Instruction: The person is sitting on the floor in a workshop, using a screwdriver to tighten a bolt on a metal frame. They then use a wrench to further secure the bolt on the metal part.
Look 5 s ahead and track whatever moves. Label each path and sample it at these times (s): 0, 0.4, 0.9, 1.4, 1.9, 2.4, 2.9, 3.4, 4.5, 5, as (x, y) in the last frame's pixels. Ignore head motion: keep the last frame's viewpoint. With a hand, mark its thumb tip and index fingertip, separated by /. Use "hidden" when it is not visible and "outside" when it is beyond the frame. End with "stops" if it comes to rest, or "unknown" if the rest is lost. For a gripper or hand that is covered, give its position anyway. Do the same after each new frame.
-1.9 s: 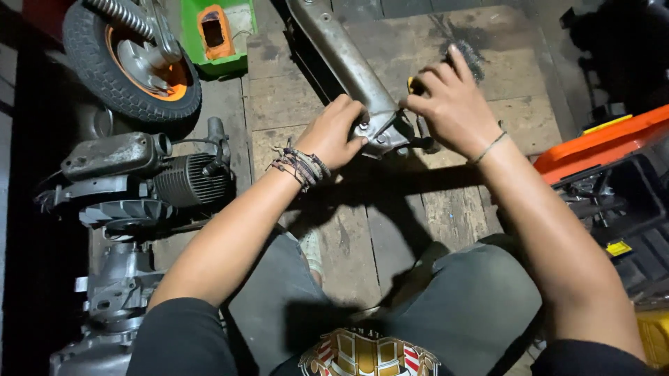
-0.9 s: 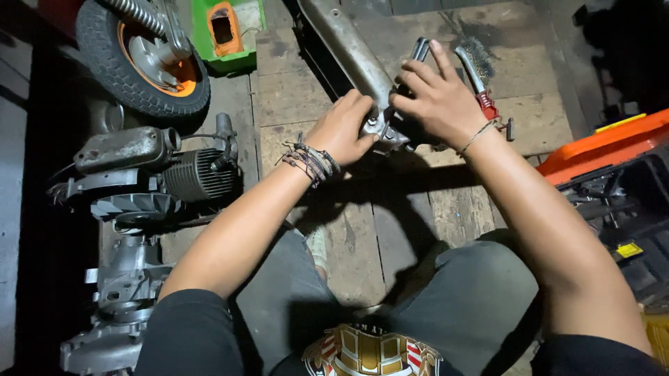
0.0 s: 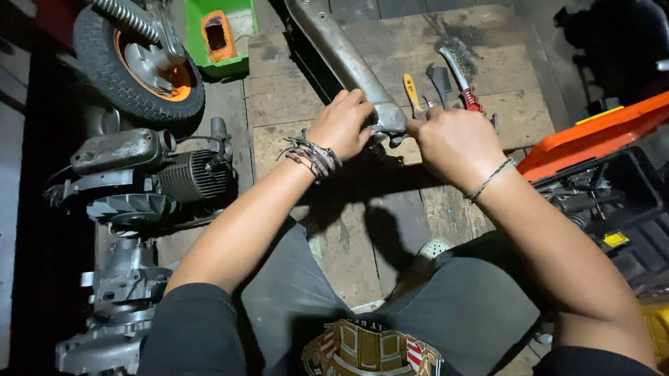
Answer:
folding hex key tool: (416, 134) (411, 133) (414, 124) (414, 114) (415, 115) (417, 131) (410, 132) (410, 130) (415, 129) (437, 129)
right hand: (423, 134)/(421, 140) (421, 133)/(423, 142) (422, 120)/(423, 128) (428, 113)/(425, 116) (423, 117)/(416, 116) (424, 134)/(420, 130) (414, 131)/(412, 137) (416, 128)/(412, 132) (426, 131)/(415, 125) (442, 139)/(437, 130)

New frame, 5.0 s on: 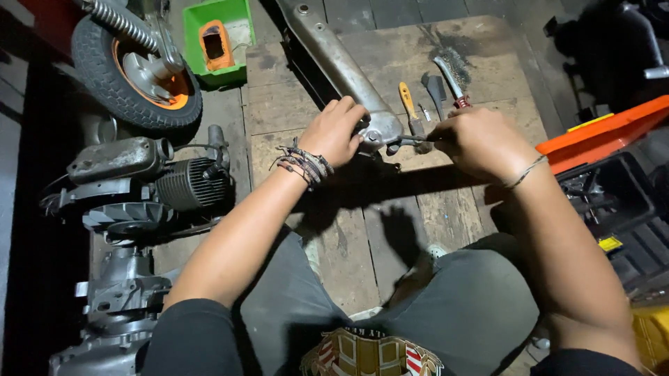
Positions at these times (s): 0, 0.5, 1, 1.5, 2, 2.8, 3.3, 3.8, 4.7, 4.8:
folding hex key tool: (433, 138) (432, 134) (430, 125) (404, 132) (402, 118) (397, 122) (395, 125) (392, 130) (398, 117) (397, 116)
left hand: (360, 140)/(360, 122) (362, 140)/(360, 120) (361, 139)/(356, 124) (349, 130)/(352, 118) (342, 138)/(340, 121) (338, 141)/(343, 123) (336, 146)/(339, 125) (346, 139)/(339, 127) stops
right hand: (438, 147)/(432, 138) (439, 146)/(432, 132) (441, 141)/(433, 126) (409, 141)/(401, 128) (410, 114)/(403, 114) (407, 114)/(402, 116) (401, 124)/(400, 123) (402, 131)/(397, 133) (412, 123)/(399, 116) (410, 127)/(397, 123)

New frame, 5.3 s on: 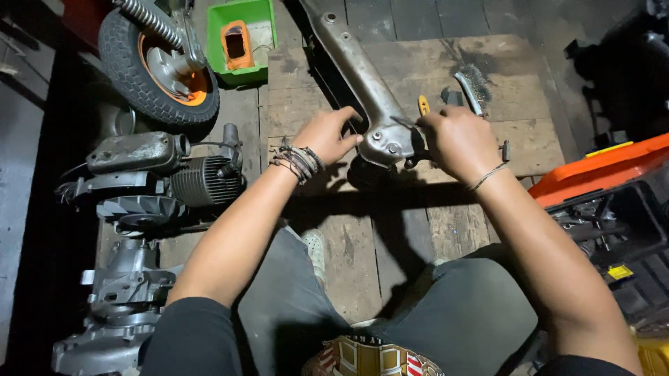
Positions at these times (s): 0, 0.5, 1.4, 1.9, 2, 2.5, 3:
folding hex key tool: (420, 127) (446, 123) (467, 151) (447, 159) (444, 159) (443, 156) (435, 154)
left hand: (360, 140)/(356, 123) (359, 148)/(359, 134) (402, 154)/(404, 135) (400, 159)/(397, 136) (399, 160)/(398, 138) (391, 178)/(399, 148) (390, 164)/(393, 144)
right hand: (431, 129)/(424, 127) (453, 128)/(448, 120) (468, 157)/(469, 149) (455, 167)/(456, 170) (453, 166)/(454, 169) (461, 168)/(460, 171) (448, 164)/(447, 165)

